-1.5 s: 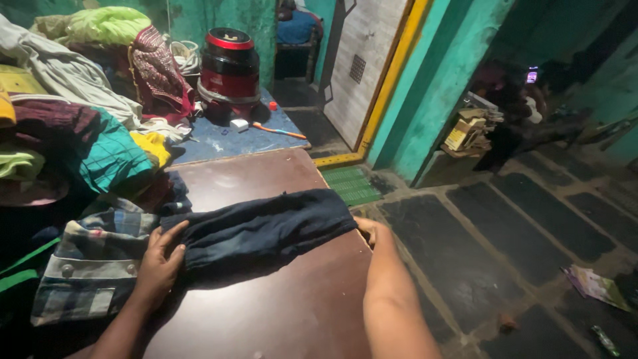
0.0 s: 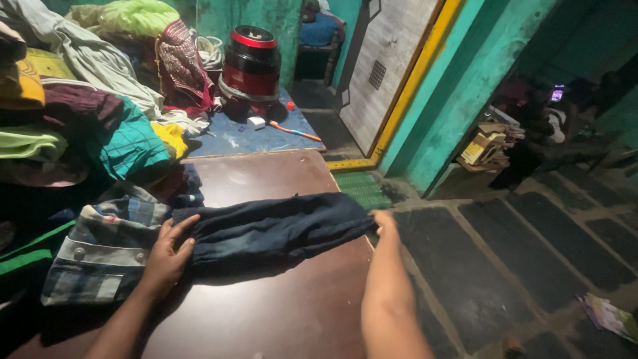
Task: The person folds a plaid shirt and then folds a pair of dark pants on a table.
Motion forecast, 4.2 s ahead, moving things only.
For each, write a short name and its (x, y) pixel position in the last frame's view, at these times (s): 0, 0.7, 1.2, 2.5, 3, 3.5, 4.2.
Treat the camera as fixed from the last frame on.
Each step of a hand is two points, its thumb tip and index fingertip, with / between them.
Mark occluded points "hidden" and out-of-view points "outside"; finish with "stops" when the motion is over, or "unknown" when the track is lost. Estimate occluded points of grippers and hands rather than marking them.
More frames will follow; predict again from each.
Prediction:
dark navy pants: (271, 235) (293, 239) (260, 230) (268, 232) (270, 231) (246, 240) (257, 237)
left hand: (193, 240)/(197, 216) (191, 244)/(198, 219) (184, 238)/(192, 217) (196, 235)/(192, 221) (216, 244)/(210, 212) (202, 247)/(205, 238) (201, 251)/(204, 236)
right hand: (368, 208)/(368, 209) (429, 197)/(438, 204) (239, 204)/(238, 200) (213, 248)/(208, 216) (217, 249)/(209, 216) (232, 228)/(239, 203) (316, 205)/(330, 198)

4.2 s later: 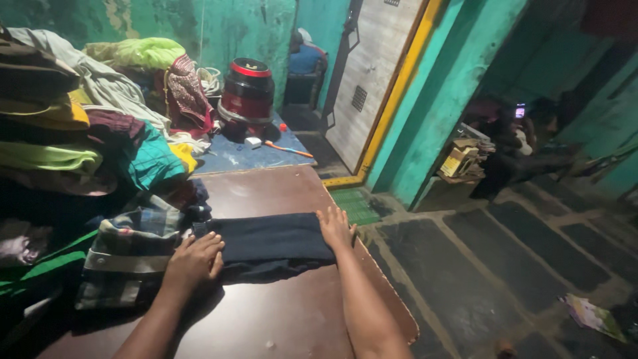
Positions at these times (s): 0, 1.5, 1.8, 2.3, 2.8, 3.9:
dark navy pants: (267, 244) (242, 242) (229, 248) (225, 250) (229, 248) (227, 254)
left hand: (220, 256)/(221, 243) (271, 284)/(274, 263) (270, 285)/(276, 264) (278, 293)/(266, 293) (243, 240)/(223, 219) (221, 254)/(215, 226)
right hand: (318, 214)/(330, 207) (256, 212)/(255, 190) (224, 232)/(214, 220) (213, 254)/(213, 218) (216, 267)/(207, 232) (219, 246)/(226, 220)

